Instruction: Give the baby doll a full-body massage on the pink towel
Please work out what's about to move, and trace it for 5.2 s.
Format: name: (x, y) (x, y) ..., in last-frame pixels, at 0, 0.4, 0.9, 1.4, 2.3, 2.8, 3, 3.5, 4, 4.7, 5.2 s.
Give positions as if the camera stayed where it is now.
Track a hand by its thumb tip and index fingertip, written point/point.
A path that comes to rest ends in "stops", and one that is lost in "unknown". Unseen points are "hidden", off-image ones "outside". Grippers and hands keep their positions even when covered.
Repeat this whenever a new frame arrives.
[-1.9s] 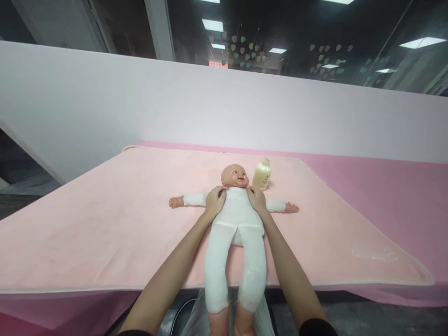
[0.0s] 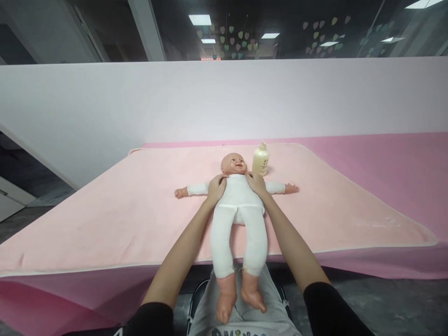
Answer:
left hand: (224, 179)/(229, 178) (224, 179)/(229, 174) (224, 179)/(228, 174) (224, 179)/(224, 168) (223, 180)/(225, 171) (224, 179)/(223, 168) (224, 180)/(224, 168) (224, 180)/(224, 169) (223, 179)/(225, 170) (223, 181)/(225, 181) (224, 181)/(224, 183)
right hand: (247, 173)/(243, 177) (247, 173)/(244, 176) (246, 173)/(245, 174) (246, 173)/(246, 167) (245, 174)/(244, 165) (246, 174)/(245, 167) (246, 173)/(245, 167) (246, 173)/(245, 168) (247, 172)/(246, 168) (245, 173)/(241, 174) (248, 174)/(246, 172)

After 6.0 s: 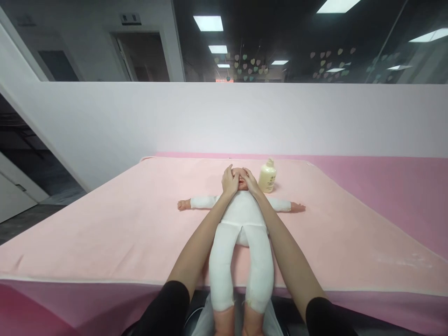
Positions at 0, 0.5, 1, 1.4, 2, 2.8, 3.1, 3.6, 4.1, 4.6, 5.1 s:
left hand: (235, 172)/(232, 165) (235, 172)/(237, 167) (235, 173)/(237, 167) (235, 175)/(236, 167) (235, 172)/(237, 167) (237, 173)/(237, 168) (233, 173)/(236, 168) (237, 173)/(236, 167) (232, 174)/(235, 167) (240, 189)/(236, 168) (237, 186)/(234, 168)
right hand: (242, 173)/(242, 168) (241, 172)/(241, 167) (245, 172)/(241, 167) (241, 172)/(242, 167) (243, 171)/(242, 166) (241, 173)/(242, 166) (243, 172)/(242, 166) (240, 171)/(242, 166) (245, 175)/(243, 167) (241, 189)/(245, 168) (243, 186)/(243, 169)

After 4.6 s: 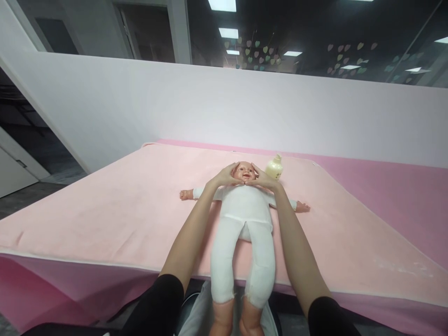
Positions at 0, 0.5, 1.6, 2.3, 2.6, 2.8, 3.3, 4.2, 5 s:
left hand: (244, 183)/(241, 162) (241, 180)/(239, 162) (244, 181)/(239, 164) (237, 178)/(238, 164) (237, 174)/(237, 164) (242, 178)/(241, 165) (242, 177)/(241, 165) (247, 178)/(241, 165) (239, 171)/(239, 164)
right hand: (246, 184)/(251, 162) (248, 181)/(249, 163) (244, 182)/(250, 162) (250, 183)/(251, 164) (252, 179)/(251, 164) (247, 177)/(249, 163) (247, 177)/(250, 163) (246, 177)/(250, 162) (251, 172)/(250, 164)

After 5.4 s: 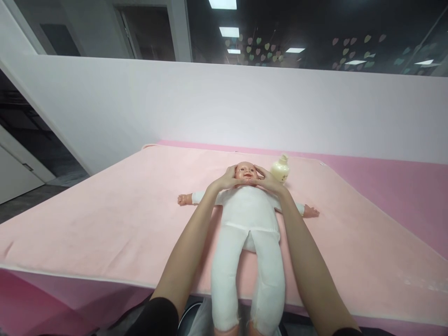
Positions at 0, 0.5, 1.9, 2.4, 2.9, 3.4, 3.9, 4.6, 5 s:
left hand: (249, 181)/(241, 166) (246, 177)/(244, 165) (251, 181)/(242, 166) (230, 187)/(235, 184) (235, 192)/(237, 193) (236, 194)/(235, 203) stops
right hand: (248, 180)/(252, 164) (252, 178)/(255, 165) (255, 181)/(255, 166) (266, 192)/(260, 189) (268, 196)/(261, 193) stops

